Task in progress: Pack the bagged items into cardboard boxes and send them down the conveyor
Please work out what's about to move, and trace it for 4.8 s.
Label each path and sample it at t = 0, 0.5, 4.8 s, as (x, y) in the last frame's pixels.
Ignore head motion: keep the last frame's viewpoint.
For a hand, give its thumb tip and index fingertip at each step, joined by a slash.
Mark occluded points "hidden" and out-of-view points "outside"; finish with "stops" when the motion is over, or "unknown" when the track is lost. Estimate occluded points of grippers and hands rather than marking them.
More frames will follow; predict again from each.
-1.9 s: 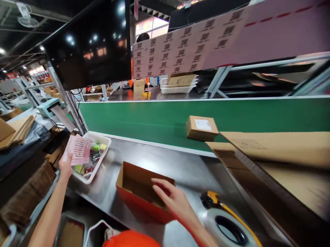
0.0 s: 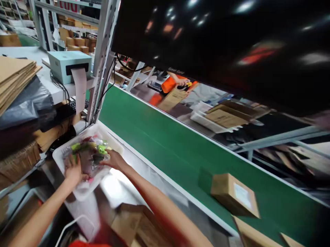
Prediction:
bunch of green and yellow bagged items: (90, 151) (98, 136) (145, 240)
left hand: (87, 173)/(76, 156) (90, 164)/(87, 150) (78, 186)/(87, 162)
right hand: (103, 165)/(105, 152) (93, 149)/(95, 145) (98, 174)/(98, 151)

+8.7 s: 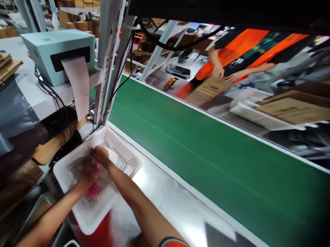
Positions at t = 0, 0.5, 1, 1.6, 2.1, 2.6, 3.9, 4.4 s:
clear bag with red item: (98, 155) (105, 152) outside outside outside outside hidden hidden
right hand: (93, 154)/(96, 150) (104, 155)/(107, 152) outside outside outside outside outside outside

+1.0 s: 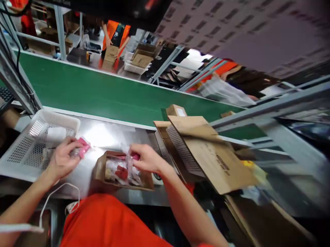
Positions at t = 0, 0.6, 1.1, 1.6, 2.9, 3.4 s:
clear bag with red item: (131, 158) (126, 172) (125, 171) (125, 170) hidden hidden
right hand: (127, 158)/(126, 157) (128, 175)/(122, 162) (128, 173)/(127, 166) (122, 172)/(122, 172) (138, 174)/(136, 162) (166, 176)/(167, 173)

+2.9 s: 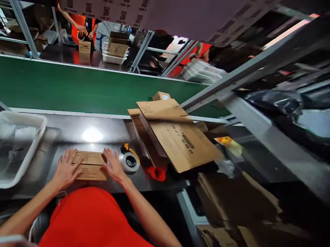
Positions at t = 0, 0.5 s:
right hand: (103, 162)/(104, 151) (134, 161)/(135, 158)

